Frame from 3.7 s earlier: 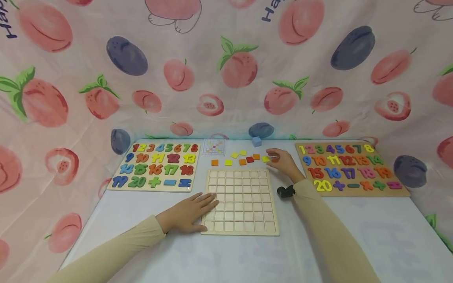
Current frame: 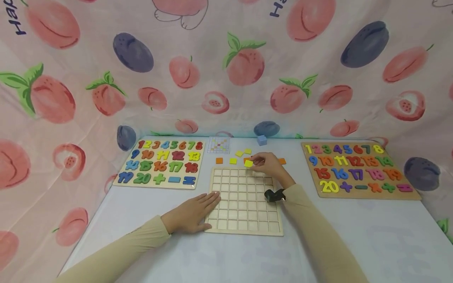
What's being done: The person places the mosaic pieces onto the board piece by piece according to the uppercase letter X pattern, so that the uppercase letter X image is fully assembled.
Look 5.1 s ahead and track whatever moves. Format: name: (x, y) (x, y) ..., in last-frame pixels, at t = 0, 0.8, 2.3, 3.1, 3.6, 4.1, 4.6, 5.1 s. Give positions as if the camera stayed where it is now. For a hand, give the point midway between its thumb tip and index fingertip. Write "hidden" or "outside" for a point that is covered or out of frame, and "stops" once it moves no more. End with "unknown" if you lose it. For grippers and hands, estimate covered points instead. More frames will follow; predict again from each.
yellow square tile: (248, 164) (229, 172) (225, 179) stops
right hand: (252, 165) (231, 173) (227, 179) (231, 175) (239, 159) (236, 158) (233, 159) (233, 161)

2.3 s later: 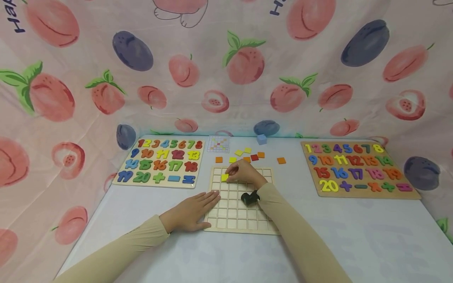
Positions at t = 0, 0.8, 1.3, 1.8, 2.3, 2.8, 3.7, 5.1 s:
right hand: (227, 178) (230, 174) (239, 158) (236, 157) (233, 158) (233, 160) (233, 162) (234, 165)

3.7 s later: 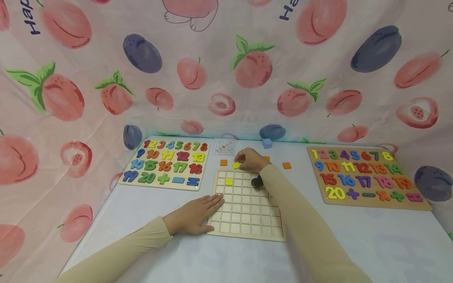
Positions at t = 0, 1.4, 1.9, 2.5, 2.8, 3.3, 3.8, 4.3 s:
yellow square tile: (236, 165) (238, 167) (238, 183) (237, 187) (237, 189) stops
right hand: (238, 165) (239, 169) (239, 183) (239, 188) (239, 190) (238, 191) (242, 188) (256, 166)

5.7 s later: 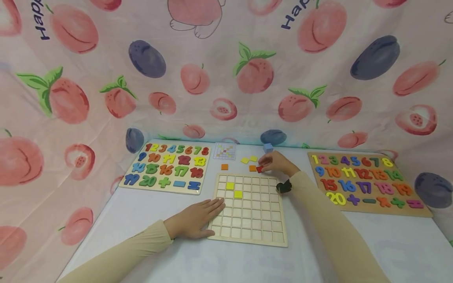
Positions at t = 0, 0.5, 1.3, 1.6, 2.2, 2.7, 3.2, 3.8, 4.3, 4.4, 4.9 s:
red square tile: (260, 169) (260, 169) (260, 169) (260, 169) (261, 170) (261, 170) (262, 168) (260, 168) (252, 184) (251, 187) (248, 198)
right hand: (261, 167) (264, 167) (263, 168) (263, 168) (263, 171) (263, 171) (264, 170) (262, 170) (254, 186) (253, 189) (250, 200)

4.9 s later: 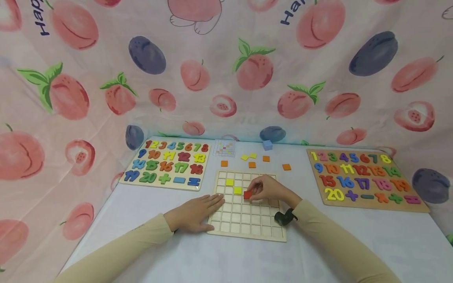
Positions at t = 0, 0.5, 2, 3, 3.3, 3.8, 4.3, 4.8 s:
right hand: (250, 196) (251, 199) (263, 179) (286, 163) (287, 165) (285, 169) (285, 170) (282, 170)

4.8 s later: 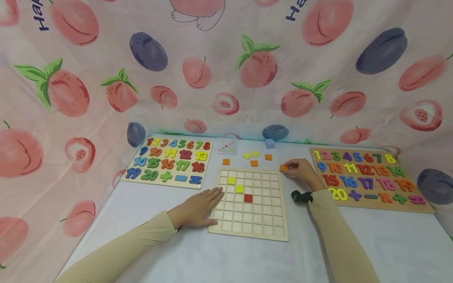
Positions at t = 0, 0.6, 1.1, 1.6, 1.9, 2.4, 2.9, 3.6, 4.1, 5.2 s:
orange square tile: (284, 168) (270, 170) (261, 180) (258, 186) (258, 188) stops
right hand: (284, 169) (271, 172) (262, 181) (260, 188) (259, 190) (259, 191) (260, 190) (270, 173) (276, 156) (271, 155)

